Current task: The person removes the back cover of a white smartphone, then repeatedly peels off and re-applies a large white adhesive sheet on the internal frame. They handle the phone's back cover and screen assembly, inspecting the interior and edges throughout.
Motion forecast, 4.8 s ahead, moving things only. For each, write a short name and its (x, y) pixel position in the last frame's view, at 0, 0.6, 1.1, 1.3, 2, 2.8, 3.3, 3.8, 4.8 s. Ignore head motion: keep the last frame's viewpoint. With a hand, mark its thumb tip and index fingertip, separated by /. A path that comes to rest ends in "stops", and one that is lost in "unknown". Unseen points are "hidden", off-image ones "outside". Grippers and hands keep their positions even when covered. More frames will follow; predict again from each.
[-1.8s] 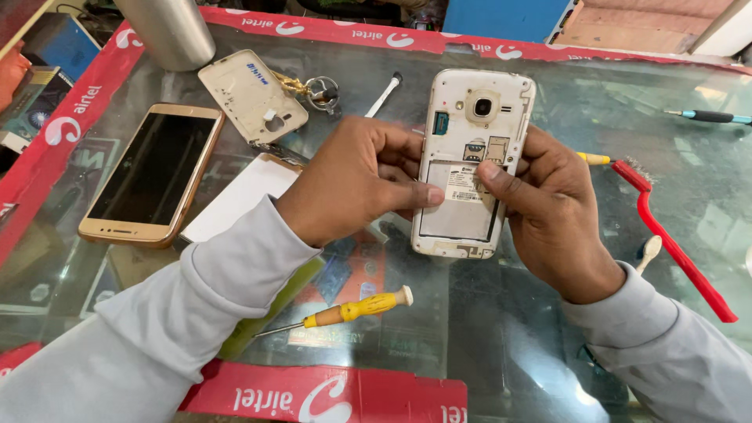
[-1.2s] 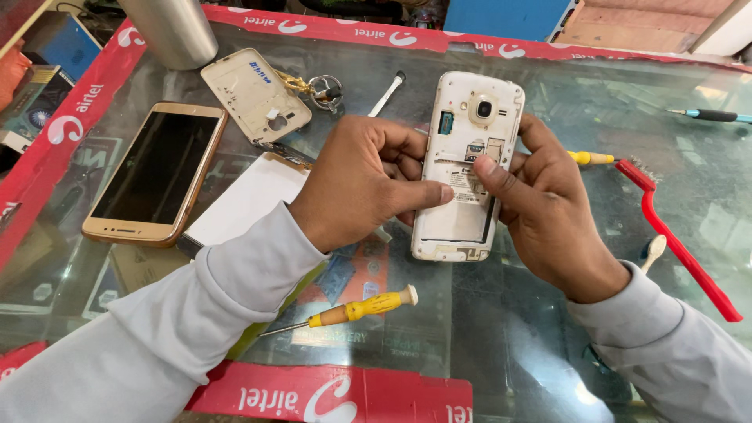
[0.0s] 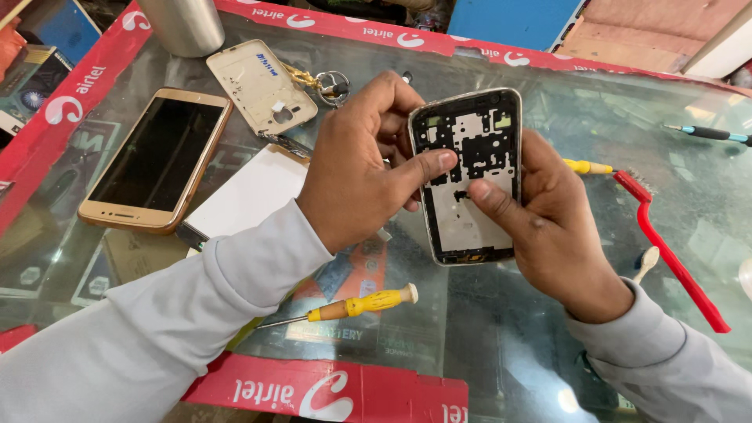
white smartphone body: (468, 176) (464, 180) (468, 179) (460, 176) (470, 164) (510, 147) (508, 148) (507, 149) (521, 158)
gold screen assembly with white backing: (249, 197) (249, 197) (249, 197) (249, 197) (249, 197) (262, 200) (250, 189) (421, 123) (496, 115)
left hand: (452, 156)/(425, 128) (459, 148)/(461, 126) (465, 152)/(470, 97) (450, 145)/(448, 115) (459, 166)/(452, 154) (294, 227)/(244, 171) (274, 212)/(257, 158) (401, 109)/(419, 101) (456, 197)/(464, 169)
right hand: (473, 188)/(473, 145) (478, 180)/(489, 124) (477, 179)/(488, 117) (479, 168)/(479, 134) (481, 174)/(494, 143) (504, 158)/(544, 123) (501, 157)/(540, 122) (507, 148)/(550, 104) (514, 145)/(511, 154)

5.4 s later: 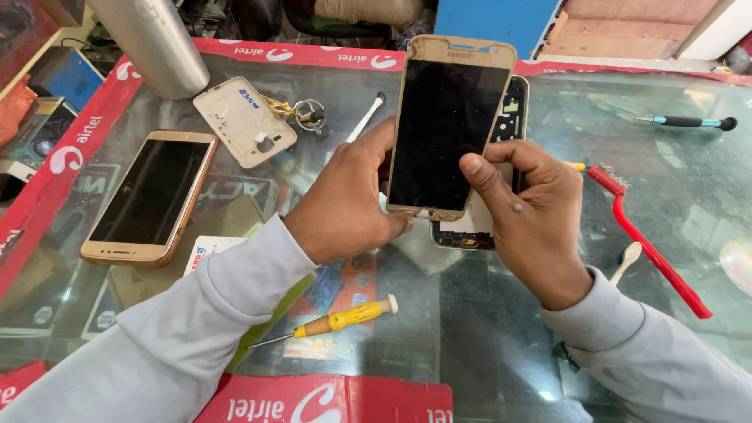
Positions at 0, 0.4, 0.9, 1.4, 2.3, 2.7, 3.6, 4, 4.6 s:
white smartphone body: (484, 167) (484, 167) (463, 187) (459, 179) (497, 134) (486, 139) (477, 144) (472, 152) (456, 177)
gold screen assembly with white backing: (448, 128) (449, 128) (435, 169) (428, 178) (448, 199) (396, 174) (454, 225) (458, 206) (457, 207)
left hand: (418, 220)/(433, 137) (422, 221)/(429, 142) (429, 164)/(412, 149) (414, 153)/(412, 137) (424, 180)/(416, 152) (379, 135)/(373, 110) (420, 210)/(423, 183) (426, 185)/(423, 153) (421, 177)/(419, 142)
right hand: (467, 161)/(475, 168) (465, 162)/(474, 170) (463, 178)/(463, 191) (461, 186)/(448, 169) (501, 173)/(517, 175) (481, 166)/(546, 153) (478, 170)/(543, 154) (488, 174)/(540, 166) (480, 185)/(520, 164)

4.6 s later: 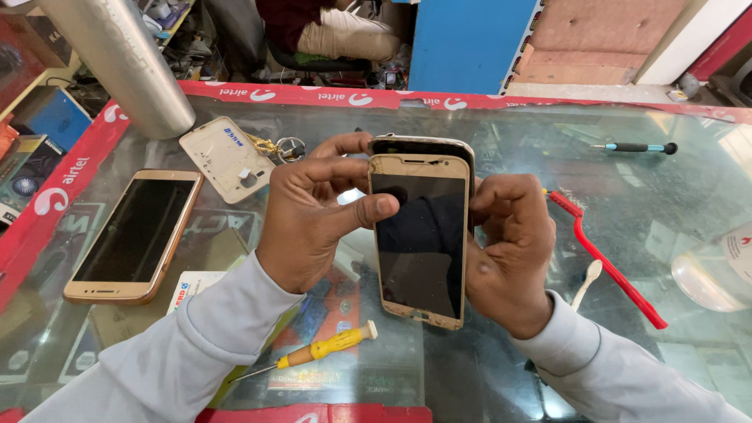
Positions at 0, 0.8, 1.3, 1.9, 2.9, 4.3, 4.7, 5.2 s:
white smartphone body: (424, 209) (422, 219) (426, 201) (418, 202) (422, 199) (441, 162) (423, 175) (430, 189)
gold screen assembly with white backing: (421, 240) (419, 239) (426, 226) (417, 216) (423, 203) hidden hidden hidden
left hand: (391, 211)/(388, 179) (391, 214)/(388, 184) (397, 209)/(387, 181) (395, 203)/(379, 180) (402, 207)/(399, 174) (422, 233)/(356, 132) (379, 194)/(386, 131) (375, 201)/(391, 134)
right hand: (447, 215)/(481, 196) (467, 201)/(488, 191) (471, 203)/(485, 184) (444, 228)/(474, 185) (447, 204)/(452, 168) (476, 193)/(461, 162) (406, 224)/(416, 181) (426, 207)/(444, 180)

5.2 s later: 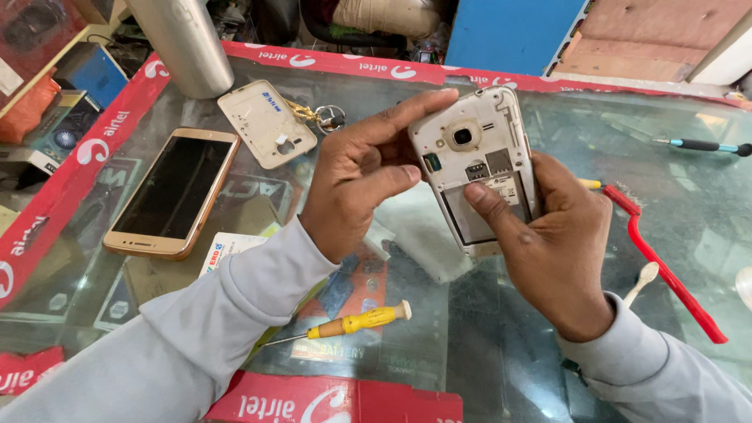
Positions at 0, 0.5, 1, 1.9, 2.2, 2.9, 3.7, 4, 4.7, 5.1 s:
white smartphone body: (479, 170) (467, 179) (467, 184) (468, 190) (473, 187) (471, 180) (460, 184) (466, 181) (462, 184) (456, 191)
left hand: (420, 179)/(446, 107) (421, 172)/(441, 99) (421, 174)/(440, 103) (432, 169)/(426, 131) (431, 163)/(425, 127) (436, 158)/(439, 138) (426, 156)/(429, 137) (417, 150)/(432, 131) (422, 156)/(424, 134) (418, 155)/(422, 138)
right hand: (471, 190)/(493, 163) (462, 195)/(477, 171) (455, 197)/(470, 175) (475, 189)/(468, 158) (476, 185)/(473, 157) (476, 180)/(479, 148) (459, 196)/(471, 144) (462, 196)/(473, 148) (458, 196)/(472, 143) (454, 204)/(466, 154)

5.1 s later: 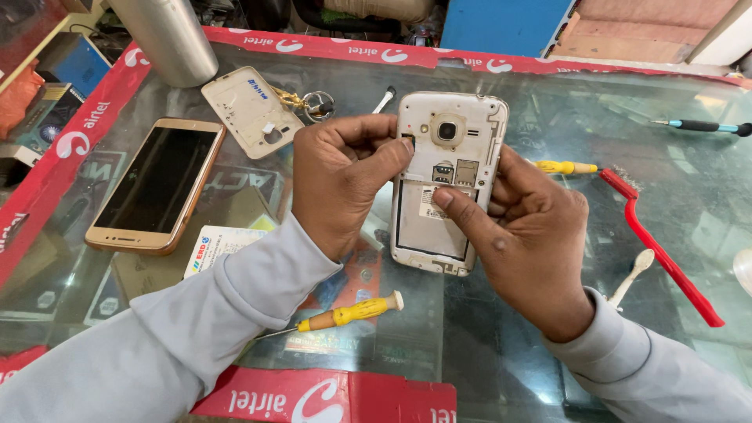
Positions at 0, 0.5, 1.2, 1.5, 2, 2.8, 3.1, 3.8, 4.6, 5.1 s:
white smartphone body: (447, 182) (451, 179) (455, 173) (460, 168) (475, 152) (472, 136) (476, 132) (459, 146) stops
left hand: (408, 146)/(412, 128) (407, 147)/(421, 128) (416, 158)/(429, 123) (419, 154)/(428, 123) (434, 186)/(442, 154) (433, 168)/(443, 155) (433, 173)/(440, 148) (427, 160)/(433, 144) (432, 166)/(436, 145) (429, 161)/(436, 136)
right hand: (444, 195)/(456, 144) (448, 192)/(459, 145) (456, 184)/(464, 144) (460, 177)/(470, 136) (476, 162)/(485, 125) (478, 165)/(484, 124) (482, 160)/(488, 122) (468, 173)/(472, 136) (469, 172)/(473, 133) (475, 166)/(485, 117)

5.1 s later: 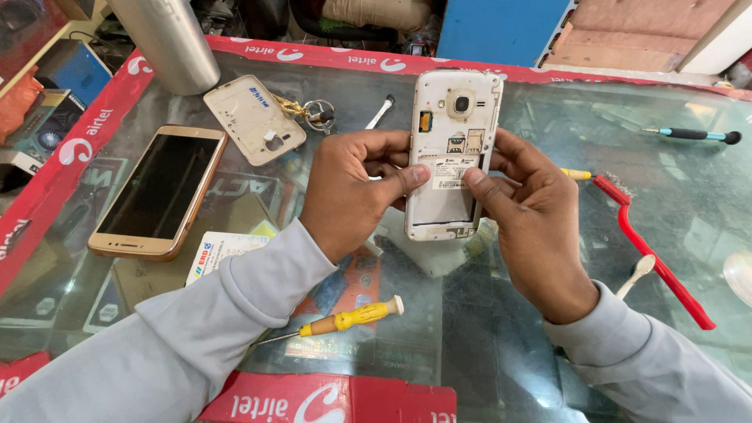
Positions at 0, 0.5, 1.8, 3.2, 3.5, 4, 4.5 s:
white smartphone body: (454, 155) (464, 139) (469, 145) (460, 158) stops
small white connector cover: (270, 136) (270, 136) (270, 136) hidden (397, 127) (391, 127) (412, 133)
left hand: (427, 170)/(433, 146) (431, 187)/(433, 142) (429, 181)/(433, 156) (395, 123)/(396, 107) (393, 124)/(401, 106) (395, 131)/(401, 115) (411, 132)/(405, 115)
right hand: (471, 175)/(480, 128) (462, 180)/(466, 153) (473, 173)/(480, 146) (465, 184)/(472, 156) stops

